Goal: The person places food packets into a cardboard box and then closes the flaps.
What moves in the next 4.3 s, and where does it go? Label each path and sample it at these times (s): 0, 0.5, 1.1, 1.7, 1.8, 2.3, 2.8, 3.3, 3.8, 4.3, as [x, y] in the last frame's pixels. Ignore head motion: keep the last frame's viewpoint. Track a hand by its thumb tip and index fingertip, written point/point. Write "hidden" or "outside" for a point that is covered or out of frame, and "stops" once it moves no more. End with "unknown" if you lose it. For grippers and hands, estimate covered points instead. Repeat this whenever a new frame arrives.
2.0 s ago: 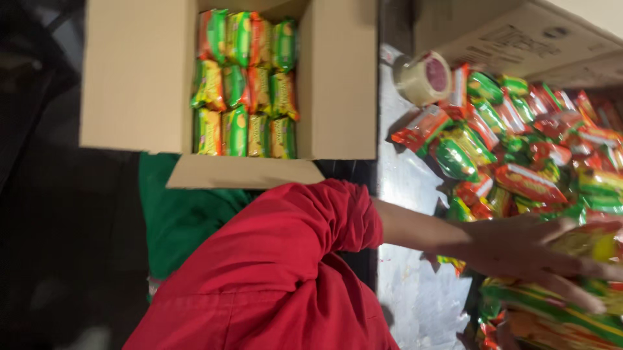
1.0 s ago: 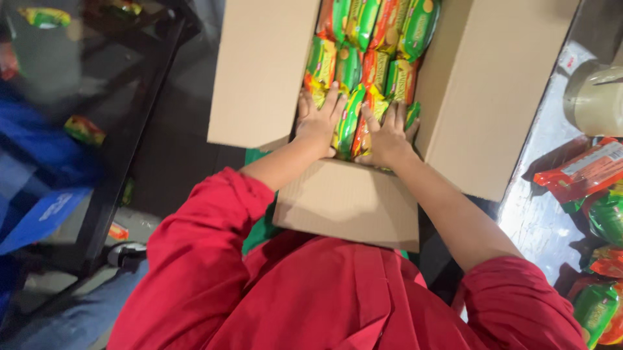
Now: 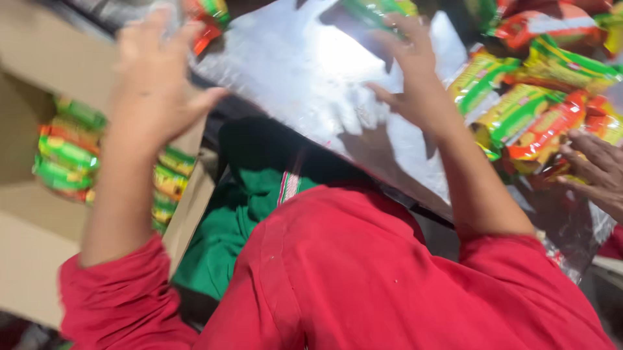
bunch of green, orange and yellow biscuit packets: [526, 117] [583, 147] [520, 137] [456, 104] [451, 109] [369, 145] [46, 214] [120, 215] [151, 228] [153, 217]
left hand: [218, 102]/[197, 40] [495, 154]/[560, 87] [451, 182]/[502, 98] [402, 146]/[441, 54] [396, 145]/[437, 57] [304, 145]/[320, 154] [61, 257]/outside [141, 257]/[86, 254] [154, 266]/[103, 264] [108, 189]/[77, 170]
right hand: [368, 90]/[375, 43] outside [537, 138]/[594, 101] [471, 155]/[506, 79] [470, 153]/[503, 79] [347, 179]/[358, 120] [111, 218]/[12, 222] [143, 233]/[93, 217] [164, 240]/[112, 228] [269, 168]/[256, 140]

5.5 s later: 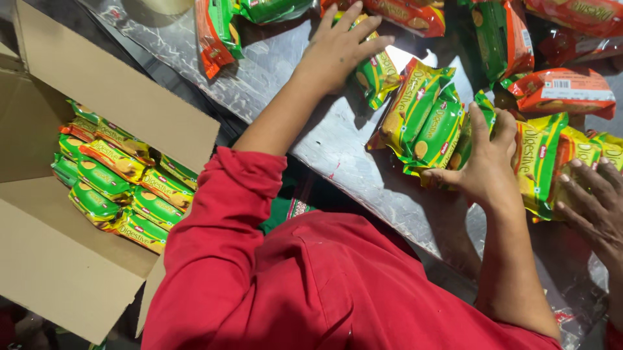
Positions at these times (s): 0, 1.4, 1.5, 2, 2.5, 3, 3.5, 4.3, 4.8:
bunch of mostly green biscuit packets: [426, 115] [357, 126] [305, 132] outside [12, 215] [50, 198] [46, 196] [91, 203] [91, 203]
left hand: [354, 74]/[394, 36] [304, 115]/[328, 97] [247, 142]/[251, 125] outside outside [35, 284]/outside [47, 273]/outside [59, 283]/[28, 287] [58, 284]/[33, 283]
right hand: [428, 177]/[475, 106] [323, 195]/[356, 155] [276, 201]/[296, 172] [27, 296]/outside [35, 266]/outside [55, 245]/outside [29, 254]/outside [59, 267]/[31, 253] [45, 310]/[21, 291]

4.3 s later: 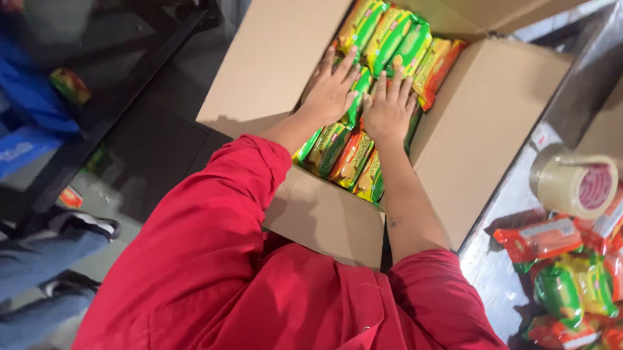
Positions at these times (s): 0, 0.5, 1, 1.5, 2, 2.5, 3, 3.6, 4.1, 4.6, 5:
bunch of yellow and green biscuit packets: hidden outside outside outside outside outside outside [335, 144] [297, 163] [300, 184] [300, 184]
left hand: [351, 99]/[355, 69] [333, 79]/[338, 54] [511, 267]/[547, 267] outside outside outside outside [300, 172]/[309, 115] [261, 183]/[281, 131] [409, 293]/[460, 285] outside
right hand: [364, 96]/[384, 73] [366, 126]/[381, 95] outside outside outside outside outside [319, 183]/[364, 140] [287, 195]/[316, 148] outside outside

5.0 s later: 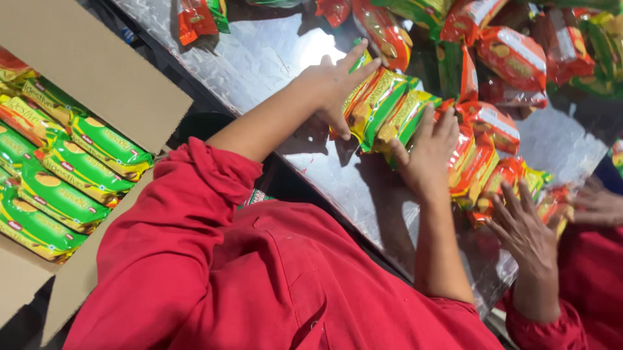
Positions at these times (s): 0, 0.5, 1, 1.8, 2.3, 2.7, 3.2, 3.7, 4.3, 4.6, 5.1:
bunch of green, yellow and orange biscuit packets: [389, 112] [387, 100] [390, 91] [372, 57] outside outside [7, 148] stops
bunch of mostly orange biscuit packets: hidden hidden hidden hidden hidden hidden [402, 139] [402, 139] [393, 157] [388, 139] [370, 125]
left hand: [339, 139]/[382, 60] [339, 135]/[389, 59] [338, 142]/[385, 72] [348, 59]/[359, 20] outside outside outside [343, 148]/[377, 76] [359, 186]/[399, 121] [357, 171]/[392, 103] [338, 174]/[369, 109]
right hand: [392, 142]/[432, 106] [388, 154]/[416, 76] [400, 147]/[412, 66] [361, 121]/[384, 57] [28, 125]/outside [24, 183]/outside [71, 194]/outside [452, 181]/[480, 165] [393, 205]/[429, 139] [388, 184]/[420, 113] [367, 175]/[413, 123]

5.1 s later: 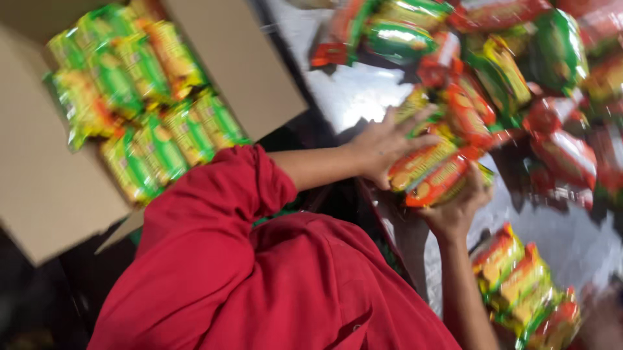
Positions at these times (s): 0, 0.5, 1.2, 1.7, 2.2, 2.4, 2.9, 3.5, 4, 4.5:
cardboard box: [136, 102] [136, 102] [136, 102] [136, 102] [136, 102] [136, 102] [73, 121] [92, 106] [107, 103] [163, 114]
bunch of mostly orange biscuit packets: [433, 160] [226, 7] [64, 11] [65, 28] [79, 52] [86, 48] [90, 30] stops
left hand: [384, 191]/[444, 140] [205, 97]/[152, 44] [73, 73]/outside [83, 80]/[14, 11] [97, 95]/[73, 55] [116, 106]/[88, 63] [133, 249]/[101, 227] [69, 110]/[6, 79] [79, 95]/[29, 68] unknown
right hand: [407, 209]/[474, 175] [264, 92]/[290, 23] [105, 59]/outside [111, 64]/outside [102, 83]/[83, 37] [113, 72]/[99, 31] outside [84, 59]/[62, 41] [208, 36]/[212, 4] [244, 98]/[251, 95]

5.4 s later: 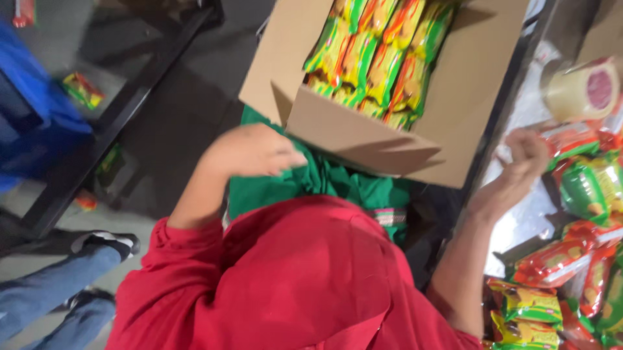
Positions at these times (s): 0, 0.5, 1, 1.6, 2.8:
cardboard box: [375, 68] [351, 95] [338, 103] [300, 84] [327, 98]
left hand: [298, 151]/[284, 159] [349, 124]/[352, 85] [352, 97]/[347, 57] [206, 40]/[193, 10] [336, 97]/[320, 53]
right hand: [514, 152]/[512, 130] [396, 39]/[413, 29] [489, 53]/[508, 2] [336, 34]/outside unknown

